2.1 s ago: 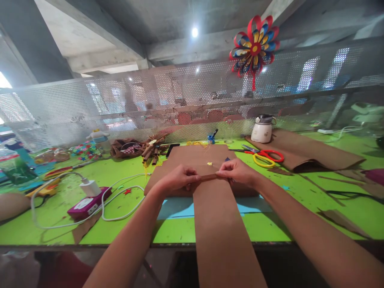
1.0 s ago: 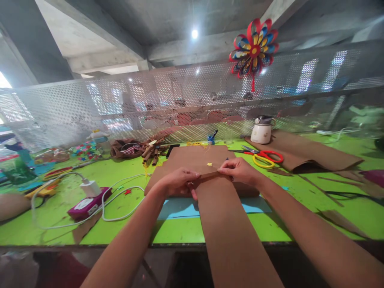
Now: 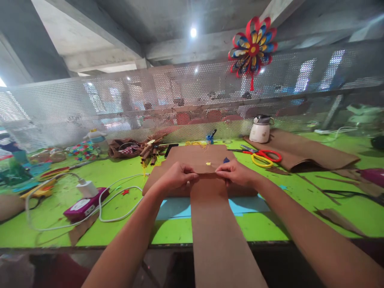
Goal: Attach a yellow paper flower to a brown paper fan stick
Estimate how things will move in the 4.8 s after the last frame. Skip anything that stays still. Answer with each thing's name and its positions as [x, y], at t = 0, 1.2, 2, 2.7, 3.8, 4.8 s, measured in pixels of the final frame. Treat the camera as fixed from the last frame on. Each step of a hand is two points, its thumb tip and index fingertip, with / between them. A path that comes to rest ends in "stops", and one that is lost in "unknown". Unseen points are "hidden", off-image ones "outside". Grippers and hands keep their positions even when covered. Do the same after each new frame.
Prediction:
left hand: [199, 177]/[196, 184] [199, 173]/[194, 179] [202, 177]/[199, 183] [206, 183]/[199, 192] [209, 182]/[204, 190] [206, 178]/[201, 185]
right hand: [216, 175]/[219, 181] [216, 171]/[212, 174] [213, 176]/[213, 182] [209, 182]/[211, 188] [210, 181]/[216, 188] [213, 175]/[221, 183]

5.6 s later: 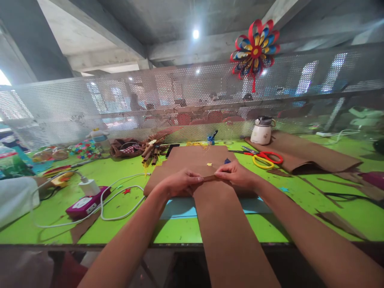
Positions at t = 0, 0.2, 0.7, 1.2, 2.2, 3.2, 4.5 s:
long brown paper strip: [227, 228] [225, 228] [217, 228] [217, 228] [209, 228] [217, 222] [213, 225]
left hand: [205, 181]/[203, 187] [207, 181]/[200, 188] [202, 181]/[200, 185] [201, 175]/[196, 185] [199, 176]/[195, 181] [204, 169]/[208, 175] [201, 179]/[203, 177]
right hand: [216, 175]/[219, 182] [216, 175]/[218, 182] [216, 175]/[223, 183] [217, 174]/[221, 181] [218, 175]/[220, 185] [214, 176]/[209, 181] [217, 176]/[213, 173]

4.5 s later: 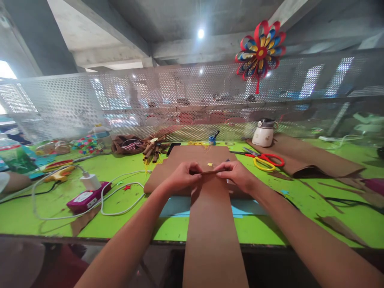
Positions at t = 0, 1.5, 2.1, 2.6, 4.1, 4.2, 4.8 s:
long brown paper strip: [212, 224] [221, 227] [215, 226] [222, 226] [219, 228] [220, 227] [221, 224]
left hand: [201, 178]/[203, 176] [209, 179]/[208, 184] [206, 177]/[206, 180] [206, 177]/[206, 185] [209, 179]/[206, 186] [208, 179]/[205, 186] [205, 178]/[197, 187]
right hand: [217, 176]/[214, 173] [213, 180]/[212, 180] [213, 177]/[211, 175] [215, 174]/[214, 177] [214, 177]/[217, 184] [215, 176]/[219, 183] [217, 174]/[222, 180]

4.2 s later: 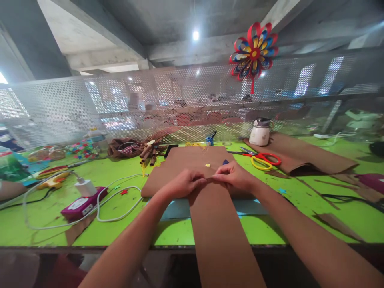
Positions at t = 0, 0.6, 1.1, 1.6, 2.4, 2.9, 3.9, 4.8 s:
long brown paper strip: [219, 229] [220, 226] [216, 222] [217, 220] [215, 218] [197, 214] [211, 222] [214, 221]
left hand: [206, 180]/[203, 188] [202, 180]/[195, 189] [199, 178]/[193, 187] [199, 178]/[194, 186] [210, 183]/[212, 186] [195, 161]/[204, 172] [205, 179]/[202, 180] [203, 179]/[205, 179]
right hand: [213, 178]/[217, 185] [215, 175]/[220, 181] [216, 174]/[218, 181] [217, 172]/[223, 179] [216, 185]/[209, 182] [213, 177]/[208, 183] [212, 178]/[209, 177] [213, 179]/[207, 177]

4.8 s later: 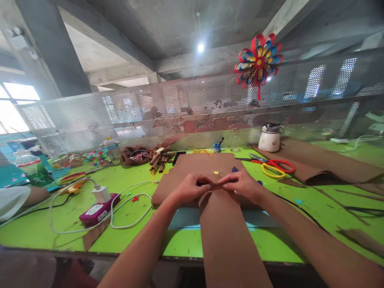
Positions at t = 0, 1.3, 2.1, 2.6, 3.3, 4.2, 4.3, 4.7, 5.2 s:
long brown paper strip: [226, 232] [222, 234] [223, 233] [225, 238] [232, 238] [239, 234] [239, 233] [238, 233] [225, 230]
left hand: [213, 187]/[215, 187] [217, 192]/[214, 202] [216, 189]/[209, 198] [216, 187]/[213, 195] [212, 187]/[209, 196] [213, 185]/[209, 193] [211, 183]/[206, 193] [212, 183]/[206, 193] [208, 180]/[205, 190]
right hand: [223, 187]/[217, 185] [219, 191]/[224, 198] [220, 188]/[224, 194] [223, 185]/[227, 191] [226, 184]/[226, 187] [226, 178]/[222, 180] [226, 178]/[222, 179] [228, 179]/[225, 181] [229, 172]/[220, 178]

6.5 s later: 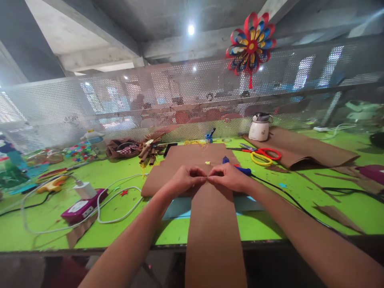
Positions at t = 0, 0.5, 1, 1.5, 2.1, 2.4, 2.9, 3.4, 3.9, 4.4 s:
long brown paper strip: [214, 226] [212, 221] [212, 227] [224, 226] [225, 226] [221, 224] [218, 226] [215, 229] [213, 230] [219, 230]
left hand: [208, 180]/[207, 179] [199, 175]/[201, 173] [203, 175]/[202, 183] [205, 178]/[206, 185] [206, 179]/[207, 186] [205, 179]/[206, 186] [205, 180]/[200, 189] [206, 181]/[205, 187] [206, 181]/[208, 186] [202, 183]/[201, 190]
right hand: [209, 180]/[209, 182] [213, 175]/[210, 171] [212, 177]/[205, 176] [209, 178]/[205, 176] [211, 177]/[209, 176] [215, 178]/[212, 179] [211, 176]/[215, 183] [212, 177]/[218, 186] [210, 181]/[211, 186] [212, 179]/[216, 186]

